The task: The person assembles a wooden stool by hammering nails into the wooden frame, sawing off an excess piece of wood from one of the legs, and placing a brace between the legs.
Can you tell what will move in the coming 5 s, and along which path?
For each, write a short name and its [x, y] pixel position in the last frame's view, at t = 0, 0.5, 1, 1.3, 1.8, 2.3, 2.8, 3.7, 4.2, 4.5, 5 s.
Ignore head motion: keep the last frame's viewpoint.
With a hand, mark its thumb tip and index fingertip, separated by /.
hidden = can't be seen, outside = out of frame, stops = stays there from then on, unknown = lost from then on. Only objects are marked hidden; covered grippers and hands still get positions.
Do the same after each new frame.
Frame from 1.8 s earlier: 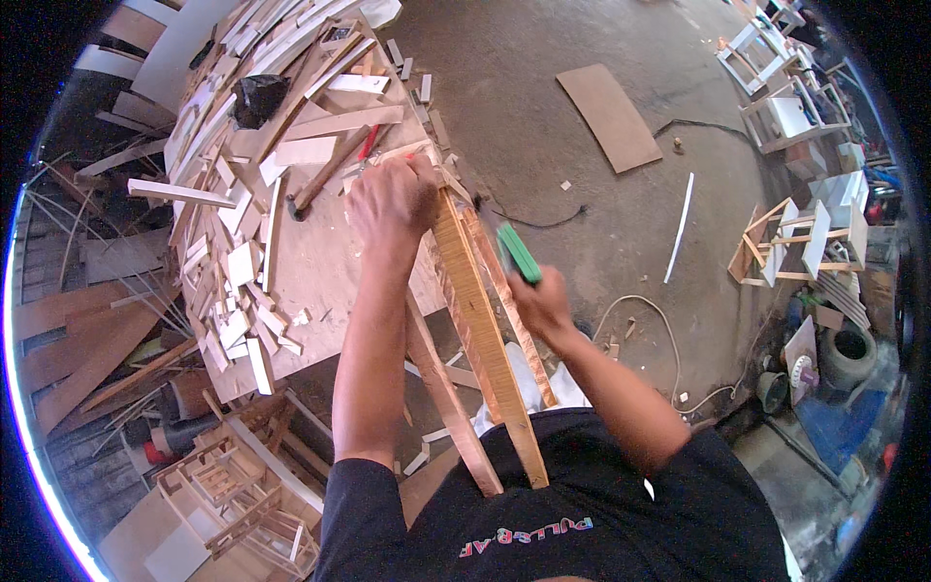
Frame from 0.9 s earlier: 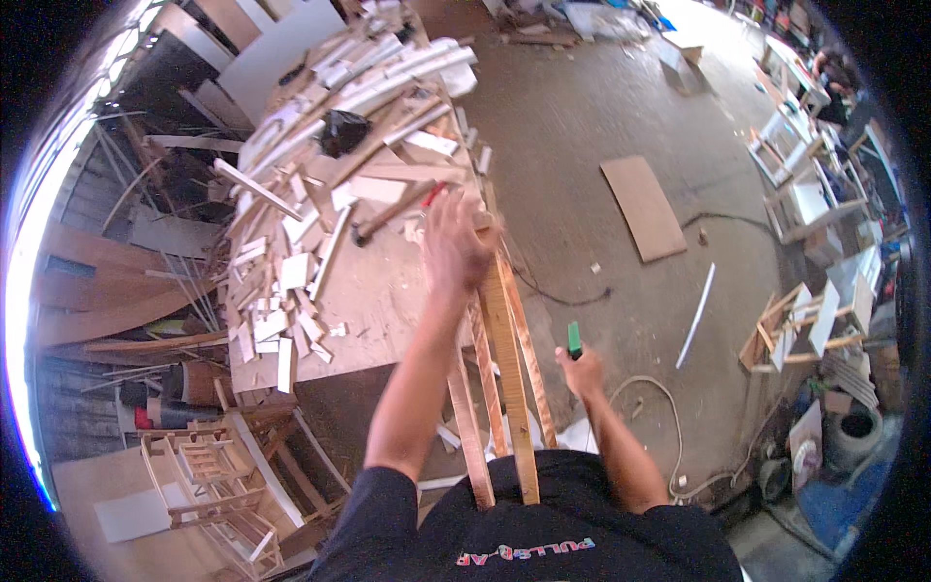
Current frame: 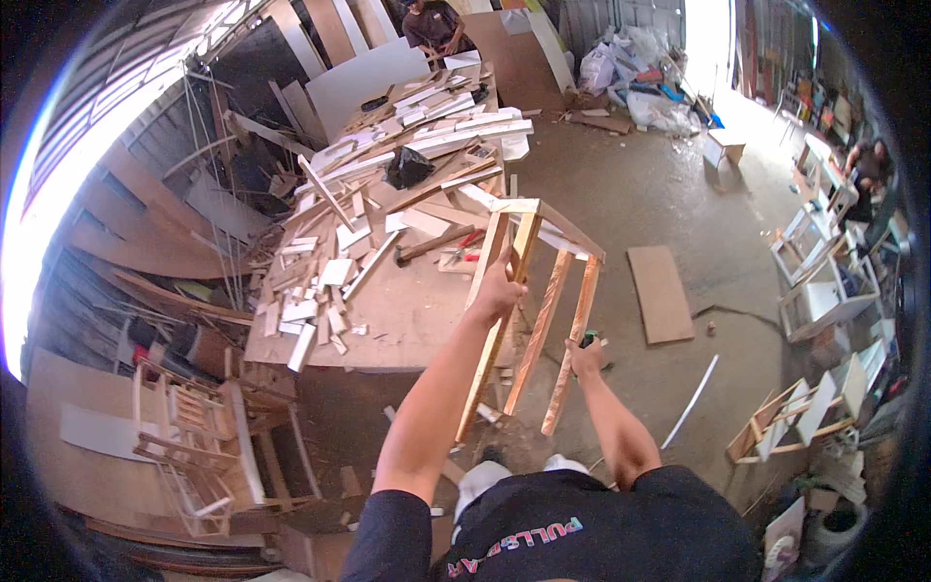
wooden stool with white top: [535, 284] [502, 199] [366, 212] [357, 231] [345, 280] [365, 264] stops
hand saw with green handle: [589, 340] [599, 258] [475, 220] [457, 239] [475, 236] [533, 207] [541, 162] [468, 111] [464, 132] stops
left hand: [523, 297]/[508, 250] [430, 246]/[425, 236] [312, 274]/[318, 264] [314, 295]/[319, 287] [311, 347]/[303, 350] [430, 310]/[401, 323] [504, 239]/[499, 238] [495, 148]/[497, 150] [498, 147]/[500, 149] [504, 150]/[505, 152] [497, 163]/[494, 163]
right hand: [568, 343]/[584, 345] [563, 277]/[585, 270] [446, 248]/[465, 231] [437, 270]/[453, 249] [478, 254]/[484, 247] [539, 222]/[545, 223] [547, 175]/[550, 175] [499, 123]/[493, 119] [493, 139]/[485, 140] [498, 139]/[488, 138] [496, 151]/[489, 153]

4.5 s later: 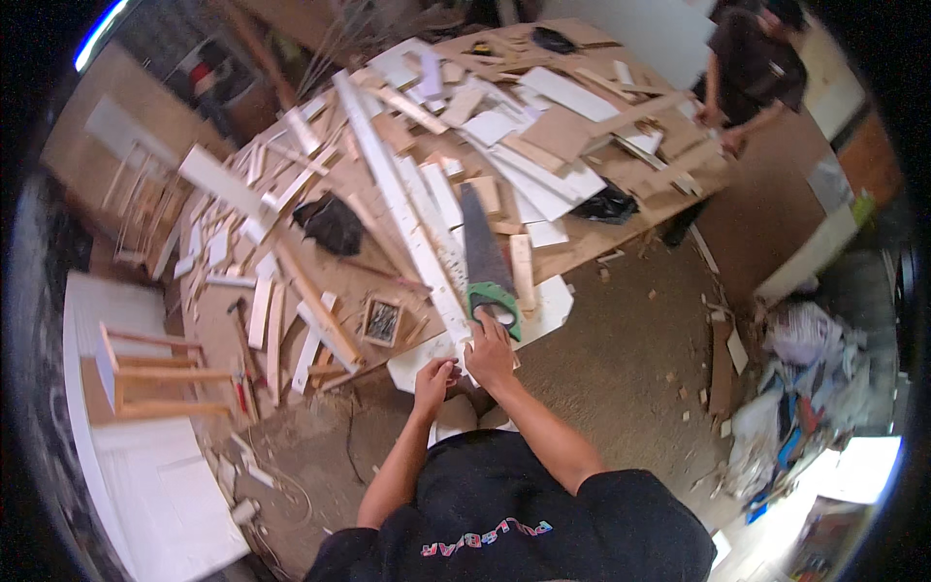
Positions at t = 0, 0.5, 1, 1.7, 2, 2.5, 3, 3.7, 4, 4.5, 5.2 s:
wooden stool with white top: [145, 374] [145, 374] [145, 374] [145, 374] [145, 374] [130, 356] [126, 363] [117, 368] [115, 371] [114, 375] [134, 341]
left hand: [448, 362]/[456, 360] [333, 397]/[340, 389] [231, 468]/[233, 461] [144, 409]/[139, 408] [129, 414]/[126, 410] [115, 382]/[115, 378] [117, 383]/[115, 380] [121, 392]/[118, 379] [121, 392]/[118, 379] [127, 393]/[112, 376] [136, 346]/[145, 340]
right hand: [470, 343]/[472, 321] [357, 388]/[352, 376] [254, 435]/[252, 426] [147, 410]/[144, 404] [141, 412]/[138, 406] [141, 409]/[137, 406] [145, 403]/[150, 393] [143, 410]/[141, 406] [143, 408]/[137, 401] [161, 418]/[145, 410] [153, 354]/[160, 350]

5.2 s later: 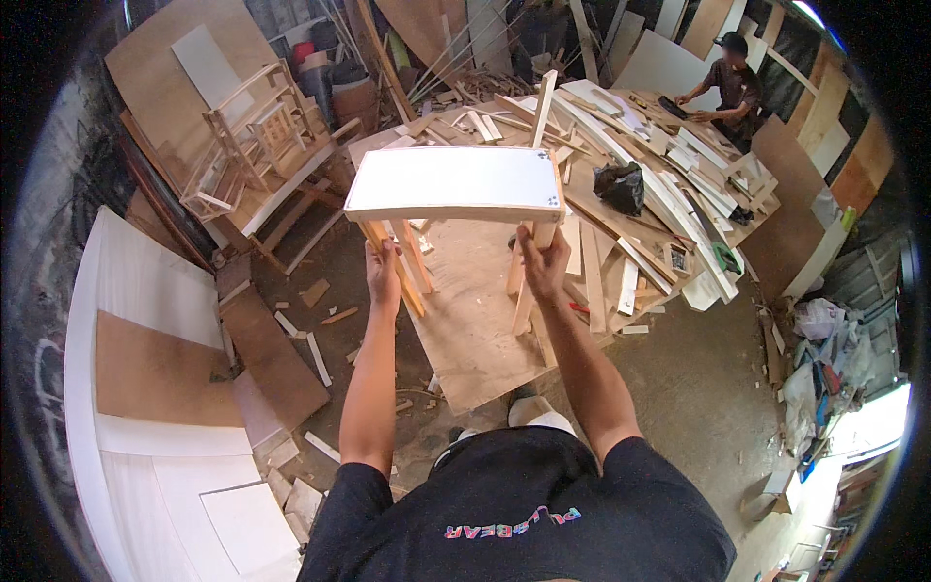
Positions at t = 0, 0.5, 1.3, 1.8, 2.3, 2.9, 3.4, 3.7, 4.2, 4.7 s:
wooden stool with white top: [455, 208] [464, 188] [439, 195] [437, 202] [437, 204] [441, 208] stops
left hand: [387, 239]/[390, 241] [395, 244]/[390, 243] [412, 276]/[376, 252] [414, 293]/[381, 269] [414, 293]/[385, 270] [419, 298]/[401, 279] [430, 295]/[401, 274] [418, 297]/[415, 293] [425, 305]/[428, 298] [428, 300]/[425, 303]
right hand: [523, 230]/[527, 230] [524, 191]/[525, 193] [505, 218]/[489, 198] [510, 220]/[494, 198] [504, 220]/[499, 215] [506, 229]/[504, 229] [509, 229]/[506, 230] [507, 230]/[505, 226] [508, 228]/[508, 234] [510, 224]/[503, 229]

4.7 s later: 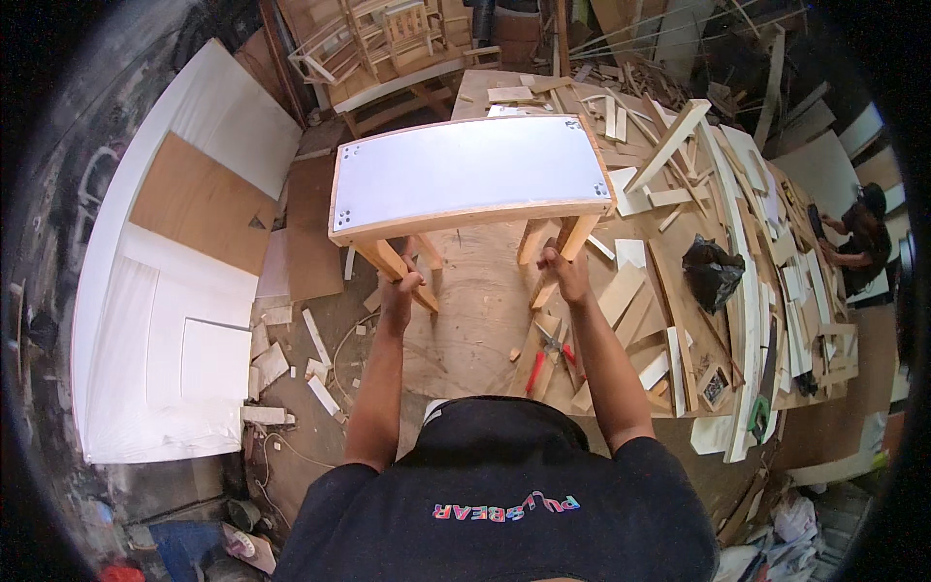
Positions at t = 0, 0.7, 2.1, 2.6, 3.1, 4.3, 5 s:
long narrow plywood strip: [630, 323] [630, 323] [630, 323] [622, 347] [635, 340] [466, 324] [479, 295]
left hand: [417, 279]/[413, 280] [416, 280]/[419, 276] [515, 367]/[523, 353] [563, 404]/[567, 392] [535, 377]/[538, 369] [402, 329]/[393, 317] [391, 287]/[403, 276]
right hand: [547, 248]/[544, 245] [573, 236]/[550, 215] [560, 376]/[562, 370] [581, 395]/[606, 376] [594, 391]/[618, 372] [529, 332]/[563, 288] [540, 299]/[552, 282]

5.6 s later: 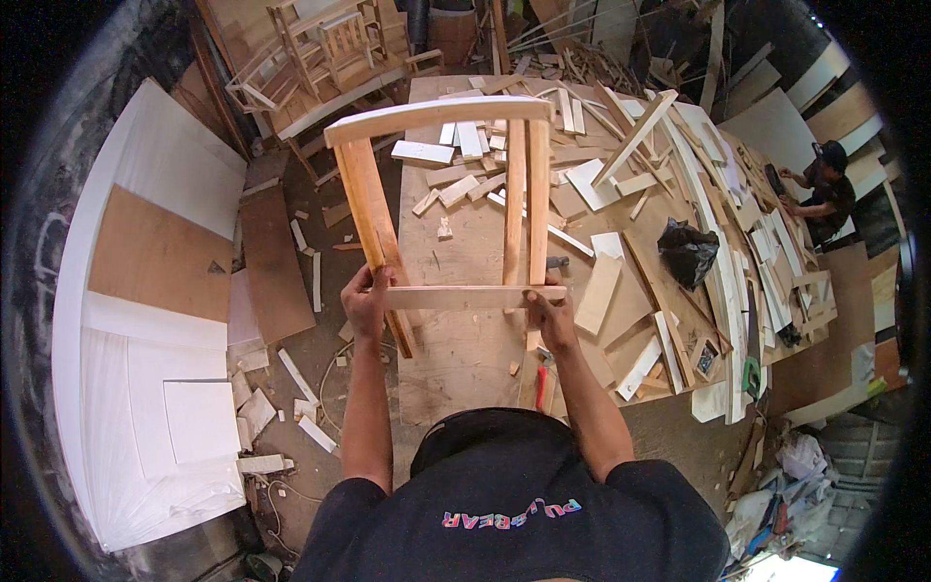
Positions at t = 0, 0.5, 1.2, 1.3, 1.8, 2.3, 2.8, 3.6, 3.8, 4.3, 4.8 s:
wooden stool with white top: [448, 204] [455, 258] [461, 275] [461, 277] [463, 278] [435, 272] [449, 283] stops
long narrow plywood strip: [473, 297] [471, 318] [465, 323] [465, 326] [470, 326] [458, 305] [492, 311] [558, 342] [594, 343] [644, 287] [640, 289]
short wide pale wooden plank: [598, 292] [598, 292] [598, 292] [598, 292] [598, 292] [598, 292] [598, 292] [598, 292] [598, 292] [598, 291] [608, 328]
left hand: [386, 266]/[389, 268] [397, 281]/[400, 298] [383, 320]/[398, 321] [387, 336]/[403, 335] [389, 357]/[406, 360] [380, 354]/[376, 348] [422, 394]/[405, 365] [493, 431]/[506, 412] [518, 405]/[522, 392] [593, 334]/[587, 300] [588, 346]/[591, 347]
right hand: [529, 295]/[533, 279] [531, 315]/[534, 311] [529, 319]/[528, 316] [531, 321]/[531, 315] [552, 323]/[542, 325] [534, 339]/[521, 338] [532, 388]/[521, 382] [578, 418]/[569, 412] [596, 409]/[592, 405] [642, 337]/[632, 337] [627, 344]/[616, 337]

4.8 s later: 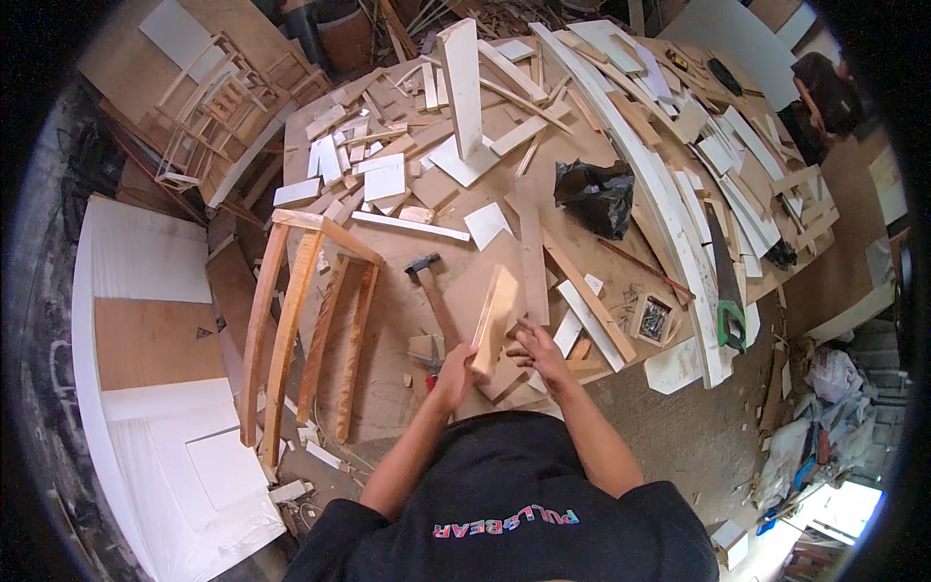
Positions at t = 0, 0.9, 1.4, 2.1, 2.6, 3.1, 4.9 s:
short wide pale wooden plank: [493, 320] [367, 440] [321, 492] [232, 452] [235, 363] [271, 254] [332, 143]
left hand: [474, 345]/[489, 341] [312, 438]/[320, 415] [281, 497]/[280, 478] [214, 453]/[213, 441] [210, 388]/[214, 381] [220, 285]/[226, 283] [321, 149]/[328, 154]
right hand: [521, 332]/[518, 323] [436, 446]/[442, 424] [374, 491]/[372, 469] [259, 458]/[262, 438] [259, 373]/[269, 359] [285, 282]/[297, 279] [310, 170]/[326, 177]

